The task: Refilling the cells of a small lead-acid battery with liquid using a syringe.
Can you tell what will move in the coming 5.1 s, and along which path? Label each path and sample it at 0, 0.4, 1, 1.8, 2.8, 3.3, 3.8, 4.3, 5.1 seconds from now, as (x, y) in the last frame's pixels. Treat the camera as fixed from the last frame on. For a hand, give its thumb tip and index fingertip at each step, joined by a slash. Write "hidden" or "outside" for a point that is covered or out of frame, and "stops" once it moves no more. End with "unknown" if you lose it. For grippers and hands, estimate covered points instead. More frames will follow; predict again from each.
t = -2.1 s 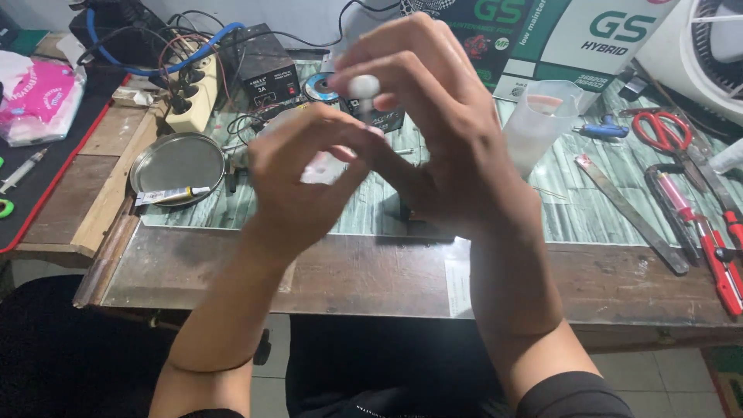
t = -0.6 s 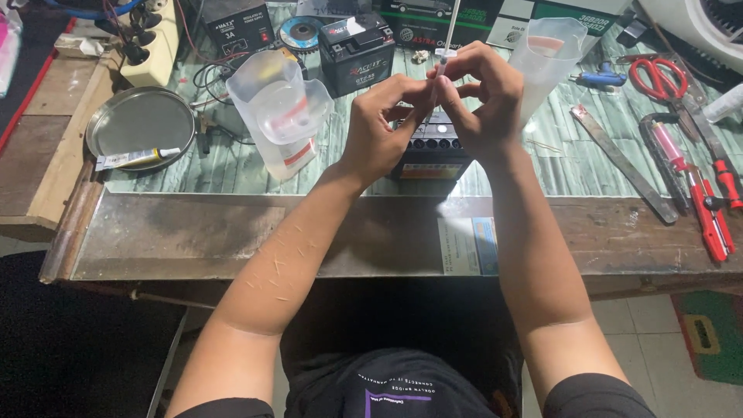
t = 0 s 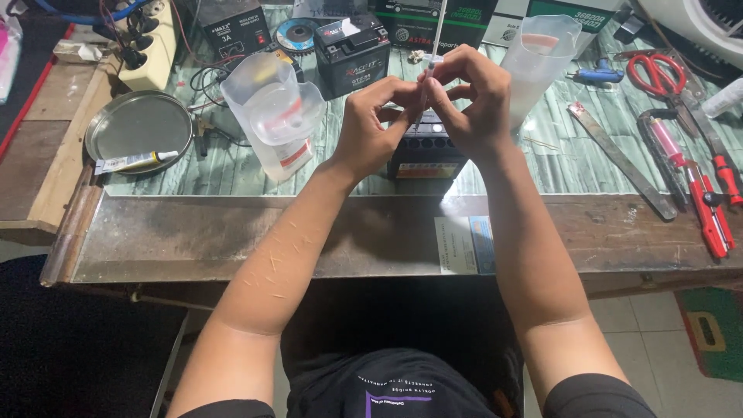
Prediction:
thin clear syringe with white plunger: (431, 66) (435, 77) (447, 70) (429, 96) (431, 95) (432, 97) stops
left hand: (420, 108)/(429, 95) (421, 125)/(420, 120) (425, 131)/(418, 130) (422, 131)/(424, 108) (421, 130)/(419, 123) (420, 130)/(431, 110) (426, 130)/(425, 120) (432, 127)/(430, 124) (431, 125)/(424, 125)
right hand: (423, 77)/(432, 79) (435, 75)/(462, 42) (442, 60)/(463, 25) (411, 85)/(463, 25) (411, 83)/(461, 26) (404, 93)/(455, 31) (402, 106)/(448, 38) (405, 99)/(448, 43) (405, 95)/(441, 47)

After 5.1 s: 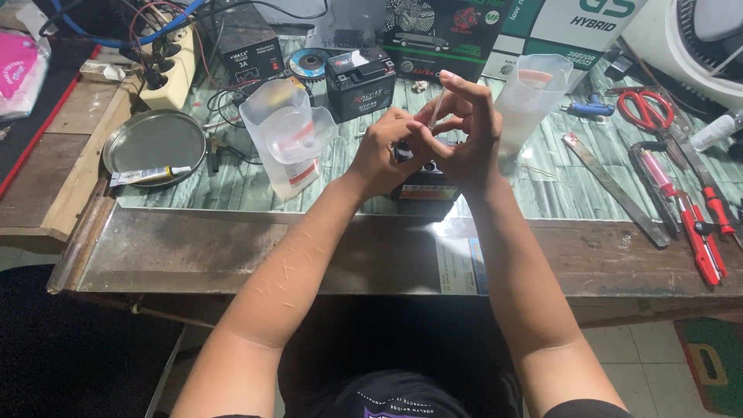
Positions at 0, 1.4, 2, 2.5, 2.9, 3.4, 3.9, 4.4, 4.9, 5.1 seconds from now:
thin clear syringe with white plunger: (430, 125) (426, 131) (429, 136) (429, 132) (429, 125) (433, 125) (412, 42) (293, 52) (296, 80) (295, 86)
left hand: (433, 149)/(427, 149) (443, 151)/(419, 156) (444, 148)/(417, 156) (438, 145)/(416, 153) (440, 148)/(418, 153) (438, 142)/(425, 147) (349, 45)/outside (295, 71)/(284, 41) (308, 98)/(291, 62) (299, 101)/(294, 75)
right hand: (410, 121)/(444, 79) (439, 122)/(426, 108) (425, 122)/(429, 118) (424, 118)/(429, 103) (428, 109)/(426, 104) (432, 106)/(430, 104) outside (296, 55)/(304, 57) (302, 91)/(296, 83) (294, 92)/(297, 90)

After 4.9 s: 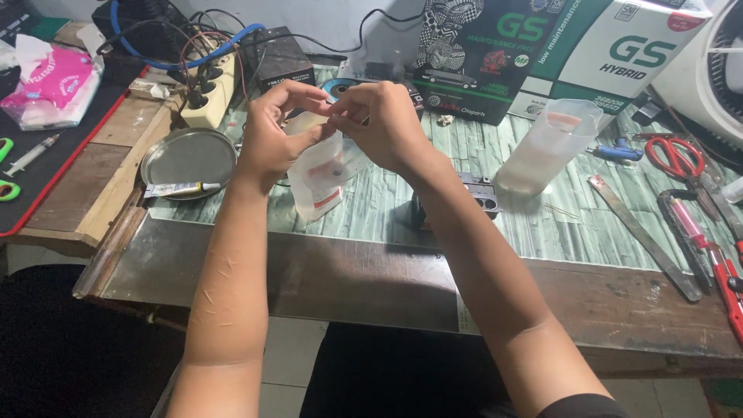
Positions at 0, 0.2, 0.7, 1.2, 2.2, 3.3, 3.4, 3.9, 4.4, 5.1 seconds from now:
thin clear syringe with white plunger: (332, 111) (330, 117) (323, 119) (321, 117) (327, 121) (335, 114) (333, 111) (396, 71) (485, 135) (478, 143)
left hand: (342, 129)/(329, 95) (333, 132)/(331, 107) (328, 133)/(322, 112) (327, 134)/(323, 116) (320, 134)/(317, 119) (333, 127)/(329, 117) (335, 128)/(326, 114) (402, 88)/(372, 13) (486, 151)/(477, 117) (478, 159)/(475, 138)
right hand: (336, 122)/(331, 114) (328, 122)/(332, 121) (322, 124)/(339, 125) (324, 117)/(330, 114) (333, 88)/(340, 94) (350, 64)/(344, 60) (356, 57)/(350, 56) (488, 39)/(483, 25) (577, 137)/(554, 136) (527, 153)/(502, 157)

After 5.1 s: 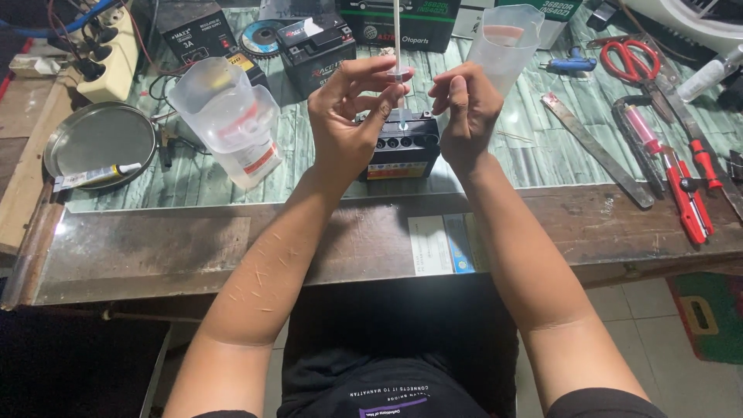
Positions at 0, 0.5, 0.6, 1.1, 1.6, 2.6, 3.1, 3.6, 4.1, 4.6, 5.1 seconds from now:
thin clear syringe with white plunger: (398, 72) (412, 86) (416, 90) (423, 93) hidden hidden hidden hidden hidden hidden hidden
left hand: (402, 91)/(393, 66) (415, 102)/(408, 80) (419, 107)/(409, 78) (416, 72)/(411, 44) (498, 37)/(493, 12) (470, 53)/(445, 55) (464, 51)/(446, 50) (482, 63)/(450, 63) (484, 94)/(441, 75) (487, 108)/(435, 90) (495, 112)/(452, 79)
right hand: (460, 77)/(437, 86) (450, 81)/(430, 87) (432, 93)/(425, 95) (405, 117)/(407, 109) (422, 112)/(424, 123) (422, 116)/(430, 130) (422, 108)/(419, 115) (424, 110)/(424, 108) (427, 114)/(427, 104) (434, 112)/(430, 106) (427, 108)/(419, 108)

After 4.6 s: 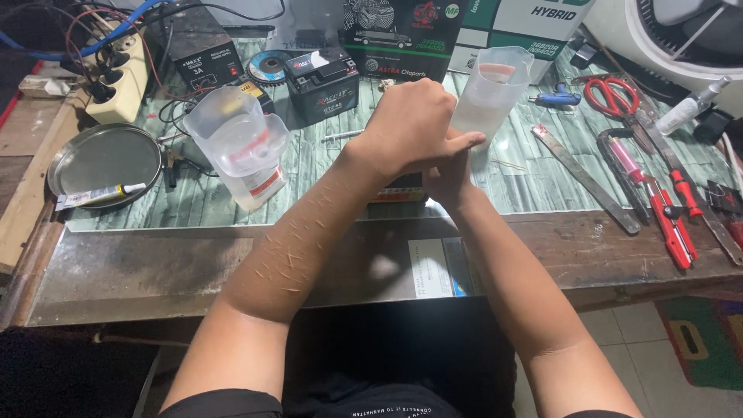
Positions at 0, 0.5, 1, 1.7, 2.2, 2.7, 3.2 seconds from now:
thin clear syringe with white plunger: hidden hidden (465, 95) (249, 49) (237, 82) (234, 86) (237, 100)
left hand: (484, 141)/(435, 122) (493, 146)/(451, 114) (342, 4)/outside (239, 32)/(217, 19) (219, 80)/(222, 80) (233, 89)/(214, 79) (224, 80)/(213, 68)
right hand: (434, 143)/(430, 137) (429, 140)/(420, 139) (472, 85)/(454, 94) (229, 59)/(228, 33) (234, 94)/(244, 98) (219, 88)/(242, 98) (221, 89)/(255, 99)

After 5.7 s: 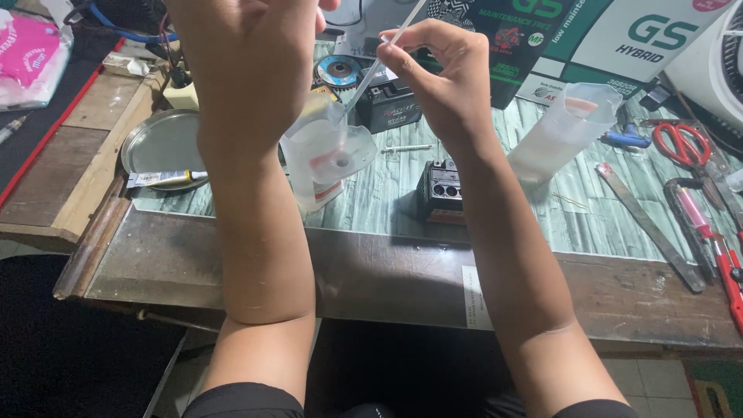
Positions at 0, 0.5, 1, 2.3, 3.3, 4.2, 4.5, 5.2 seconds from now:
thin clear syringe with white plunger: (387, 49) (496, 54) (607, 130) (569, 140) hidden hidden hidden hidden
right hand: (381, 46)/(389, 58) (499, 42)/(505, 52) (597, 137)/(592, 120) (560, 150)/(553, 142) (551, 161)/(527, 147) (544, 161)/(525, 144) (544, 163)/(524, 146) (544, 163)/(523, 166)

